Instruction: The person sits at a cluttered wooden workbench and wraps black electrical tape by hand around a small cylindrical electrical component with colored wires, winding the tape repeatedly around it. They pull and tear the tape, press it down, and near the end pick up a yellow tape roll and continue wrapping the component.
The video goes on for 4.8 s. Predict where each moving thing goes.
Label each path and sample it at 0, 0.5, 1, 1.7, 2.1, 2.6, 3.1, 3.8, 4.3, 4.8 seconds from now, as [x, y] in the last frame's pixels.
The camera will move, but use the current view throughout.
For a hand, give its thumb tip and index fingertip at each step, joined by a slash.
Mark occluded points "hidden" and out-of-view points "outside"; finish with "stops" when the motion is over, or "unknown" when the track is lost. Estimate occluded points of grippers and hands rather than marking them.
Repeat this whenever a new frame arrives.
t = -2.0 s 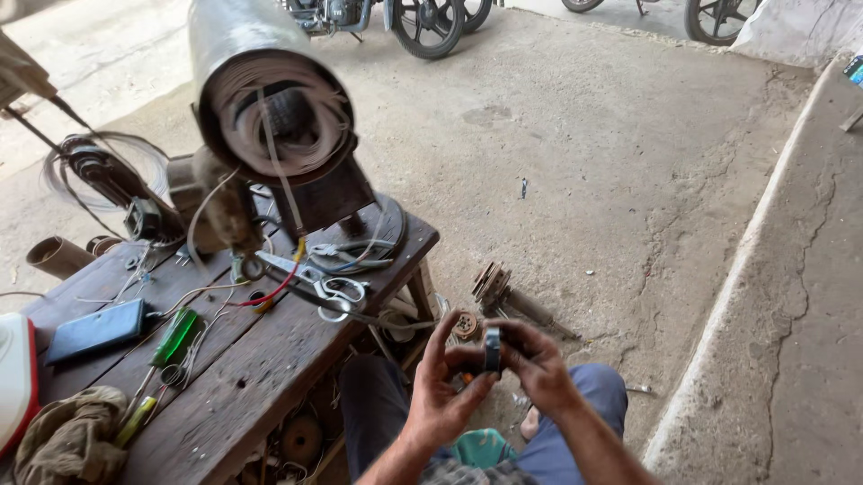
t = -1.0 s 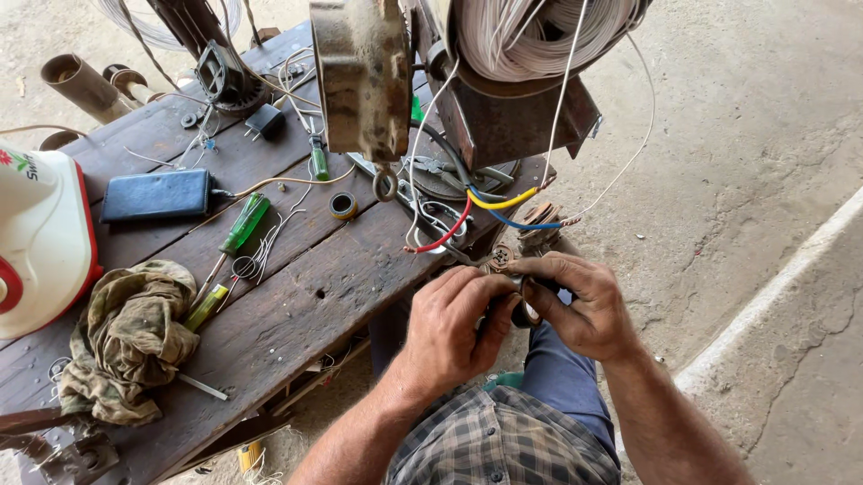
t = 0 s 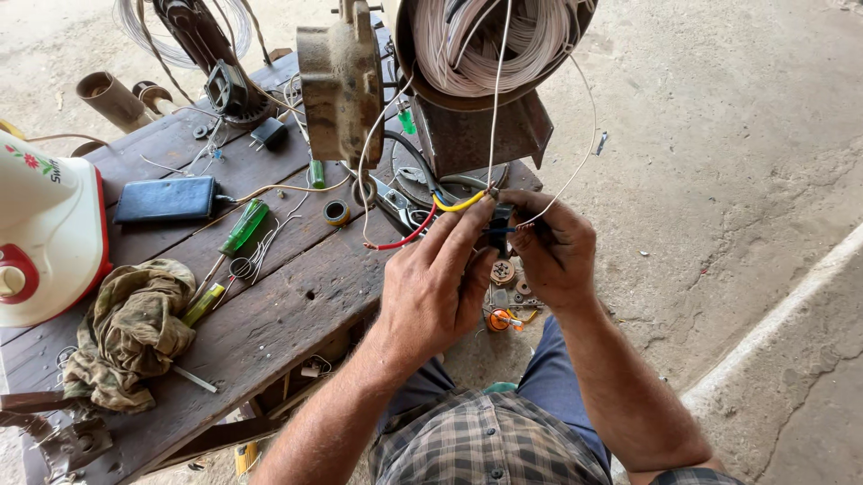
black electrical tape roll: [500, 230] [501, 257] [504, 270] [494, 248] [480, 205] [488, 247] [496, 271] [483, 232] [497, 259] [496, 257]
cable with red, yellow and blue wires: [437, 201] [433, 199] [432, 201] [427, 199] [426, 201] [423, 196] [425, 206] stops
left hand: [492, 251]/[487, 199] [486, 246]/[499, 228] [466, 268]/[489, 229] [479, 243]/[476, 215] [481, 238]/[485, 184] [477, 234]/[476, 184] [469, 251]/[473, 202] [470, 258]/[473, 236] [479, 252]/[474, 239] [470, 268]/[490, 218]
right hand: [512, 222]/[510, 198] [514, 242]/[506, 221] [522, 268]/[502, 251] [505, 237]/[518, 194] [505, 208]/[500, 205] [513, 277]/[494, 247] [506, 317]/[496, 286] [480, 209]/[474, 197] [499, 251]/[488, 233] [521, 269]/[506, 244]

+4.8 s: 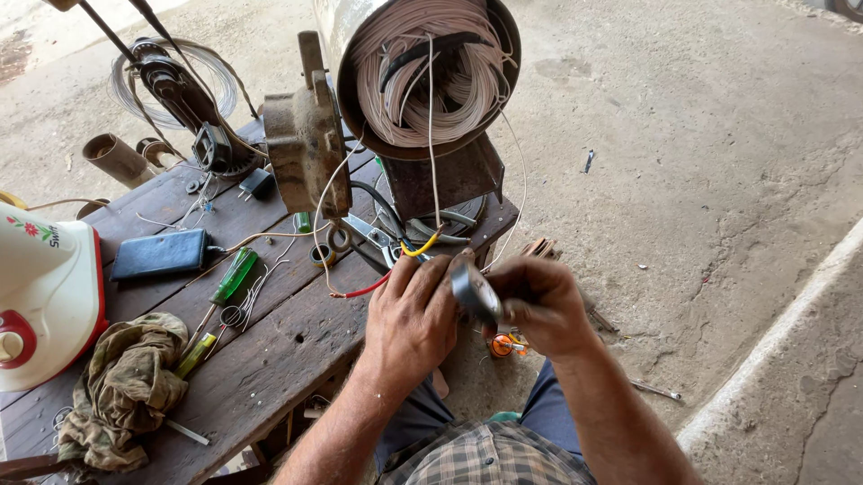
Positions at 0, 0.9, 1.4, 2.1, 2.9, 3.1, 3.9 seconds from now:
black electrical tape roll: [476, 292] [515, 277] [474, 241] [498, 284] [531, 269] [530, 280] [514, 257]
cable with red, yellow and blue wires: [405, 247] [425, 227] [427, 236] [417, 240] [426, 237] [428, 239] [429, 243]
left hand: [451, 305]/[464, 255] [477, 260]/[478, 239] [482, 266]/[479, 253] [467, 282]/[479, 233] [494, 266]/[494, 249] [486, 276]/[494, 242] [501, 272]/[500, 257]
right hand: [501, 303]/[485, 278] [508, 267]/[492, 249] [494, 269]/[486, 223] [532, 265]/[502, 258] [526, 251]/[506, 244] [533, 250]/[512, 257] [517, 248]/[499, 233]

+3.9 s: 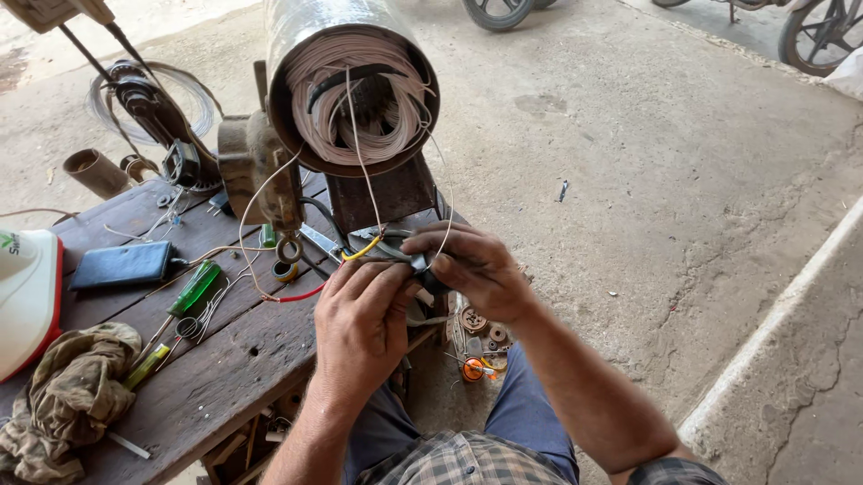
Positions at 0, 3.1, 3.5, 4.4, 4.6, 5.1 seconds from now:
black electrical tape roll: [429, 271] hidden hidden [426, 286] [421, 290] [396, 237]
cable with red, yellow and blue wires: [344, 255] hidden hidden [319, 249] stops

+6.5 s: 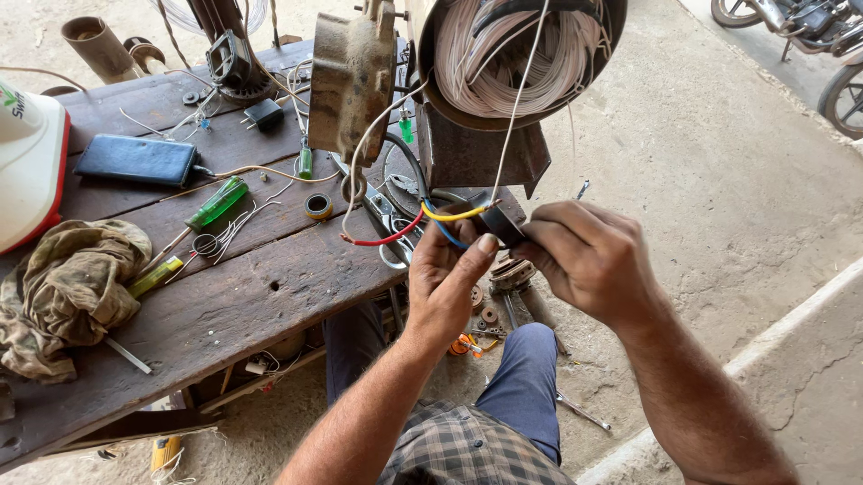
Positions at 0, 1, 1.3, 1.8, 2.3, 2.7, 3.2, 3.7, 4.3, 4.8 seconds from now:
black electrical tape roll: [502, 226] [488, 277] [496, 234] [501, 289] [492, 267] [505, 232] [491, 306] [461, 283] [493, 258] [452, 307]
cable with red, yellow and blue wires: [425, 206] [426, 211] [429, 212] [431, 217] [429, 218] [438, 222] [432, 225] [427, 222] [430, 225] [423, 228]
left hand: [486, 246]/[480, 220] [490, 266]/[507, 269] [477, 258]/[469, 227] [490, 281]/[502, 254] [484, 259]/[496, 262] [477, 273]/[468, 231] [484, 293]/[495, 268] [456, 273]/[465, 276] [467, 278]/[478, 243] [457, 287]/[469, 286]
right hand: [511, 248]/[529, 235] [533, 265]/[521, 244] [517, 259]/[531, 246] [529, 272]/[520, 257] [522, 274]/[525, 246] [512, 264]/[542, 271] [517, 286]/[511, 269] [504, 309]/[514, 270] [497, 277]/[506, 263] [503, 302]/[491, 272]

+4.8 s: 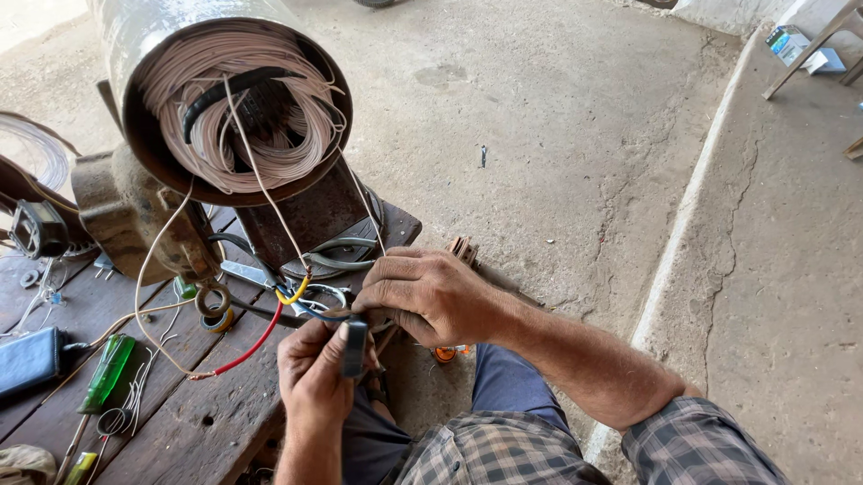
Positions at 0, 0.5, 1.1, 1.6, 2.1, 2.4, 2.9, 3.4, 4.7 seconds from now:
black electrical tape roll: [353, 348] [327, 308] [344, 288] [333, 328] [335, 329] [341, 279] [363, 334] [356, 307] [359, 335]
left hand: [348, 328]/[362, 320] [308, 312]/[320, 290] [338, 318]/[324, 261] [354, 318]/[350, 295] [334, 323]/[353, 322] [308, 317]/[318, 266] [353, 330]/[346, 299] [333, 298]/[355, 296] [337, 348]/[328, 319]
right hand: [388, 321]/[358, 304] [357, 325]/[368, 294] [353, 297]/[376, 289] [367, 313]/[357, 300] [380, 332]/[358, 304] [343, 313]/[372, 300] [375, 311]/[356, 295] [353, 334]/[356, 300] [374, 334]/[345, 292]

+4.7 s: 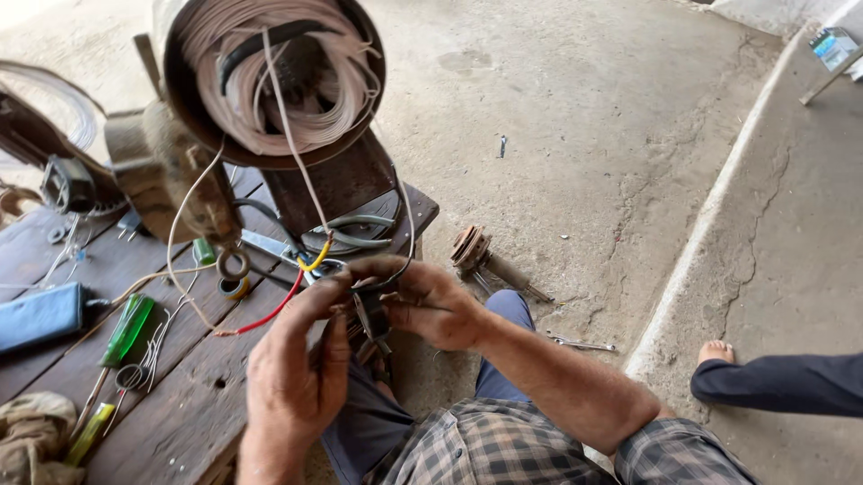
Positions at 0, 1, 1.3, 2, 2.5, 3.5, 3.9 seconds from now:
black electrical tape roll: [369, 311] [435, 308] [451, 308] [450, 302] [419, 340] [376, 208] [364, 222]
cable with red, yellow and blue wires: [301, 265] [303, 254] [302, 253] [297, 251] [297, 251] [286, 239] [302, 253]
left hand: [347, 321]/[341, 291] [364, 280]/[372, 259] [359, 287]/[366, 258] [406, 335]/[389, 285] [380, 323]/[383, 314] [313, 203]/[345, 220] [291, 256]/[257, 195]
right hand: [384, 311]/[359, 267] [430, 446]/[374, 440] [451, 299]/[425, 293] [454, 289]/[449, 264] [424, 314]/[409, 297] [380, 178]/[340, 176] [357, 205]/[342, 196]

